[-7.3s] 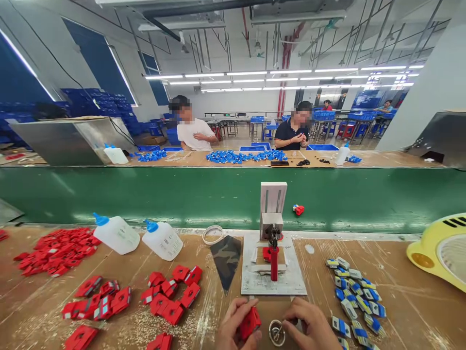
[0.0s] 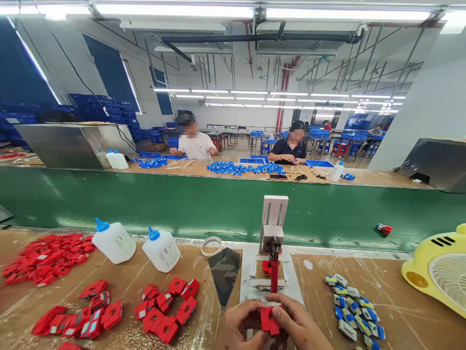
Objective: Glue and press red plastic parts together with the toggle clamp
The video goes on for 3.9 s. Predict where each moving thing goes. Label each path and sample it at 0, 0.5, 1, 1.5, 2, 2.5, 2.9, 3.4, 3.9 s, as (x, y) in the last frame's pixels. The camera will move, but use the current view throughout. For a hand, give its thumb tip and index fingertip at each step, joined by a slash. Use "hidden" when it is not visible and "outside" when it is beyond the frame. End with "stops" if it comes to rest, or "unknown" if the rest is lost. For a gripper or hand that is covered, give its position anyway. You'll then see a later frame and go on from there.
toggle clamp with red lever: (275, 275) (286, 277) (286, 287) (273, 275) stops
wooden glue stick: hidden hidden hidden hidden hidden (279, 345) outside (290, 336) (277, 338)
red plastic part: (269, 319) (254, 268) (271, 268) stops
red plastic part: (268, 267) (268, 267) (268, 267) (268, 267) (316, 265) (314, 233) stops
red plastic part: (177, 286) (177, 286) (177, 286) (177, 286) (187, 276) (199, 304) (223, 318) (256, 338) (265, 332)
right hand: (276, 307)/(266, 301) (279, 267)/(285, 288) (280, 291)/(287, 303) (275, 293)/(275, 290) (311, 270)/(305, 262) (291, 305)/(285, 300) (283, 339)/outside (299, 320)/(298, 337) (288, 324)/(285, 343)

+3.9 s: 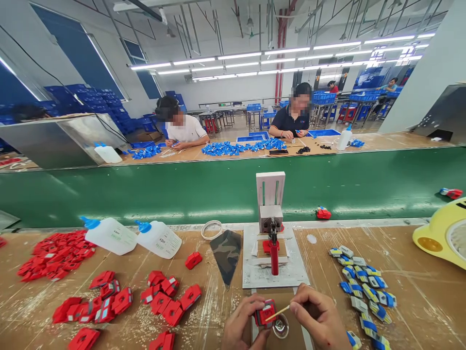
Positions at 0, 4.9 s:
red plastic part: (265, 312) (262, 286)
left hand: (267, 327)/(266, 307) (258, 297)/(261, 274)
right hand: (289, 301)/(288, 315) (275, 279)/(274, 285)

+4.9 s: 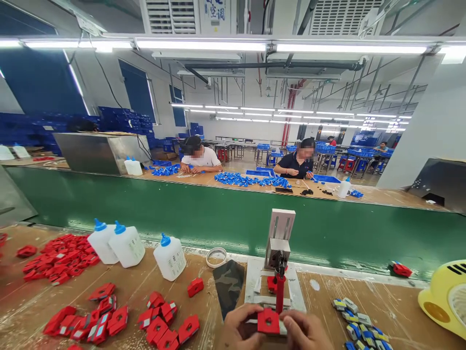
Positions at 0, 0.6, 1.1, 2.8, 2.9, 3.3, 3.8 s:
toggle clamp with red lever: (280, 292) (298, 296) (285, 292) (279, 291) stops
red plastic part: (268, 321) (269, 281) (274, 282) stops
red plastic part: (189, 328) (189, 328) (189, 328) hidden outside outside outside
left hand: (262, 335)/(265, 311) (271, 293)/(278, 279) (269, 292)/(277, 280) unknown
right hand: (281, 316)/(277, 329) (290, 275)/(293, 300) (275, 294)/(274, 294) outside outside outside outside

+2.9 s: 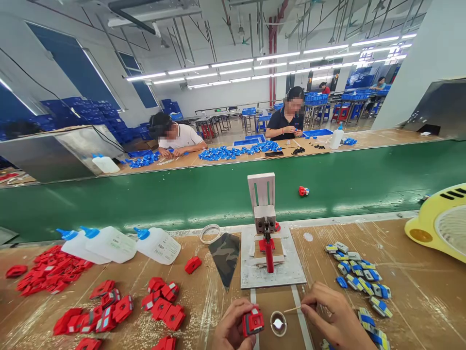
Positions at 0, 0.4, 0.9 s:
wooden glue stick: (293, 309) (278, 320) (287, 318)
red plastic part: (253, 321) (263, 322) (259, 320)
left hand: (250, 337)/(250, 311) (260, 336)/(262, 310) (253, 334)/(257, 311)
right hand: (299, 302)/(303, 316) (287, 311)/(287, 322) (293, 309)/(296, 325)

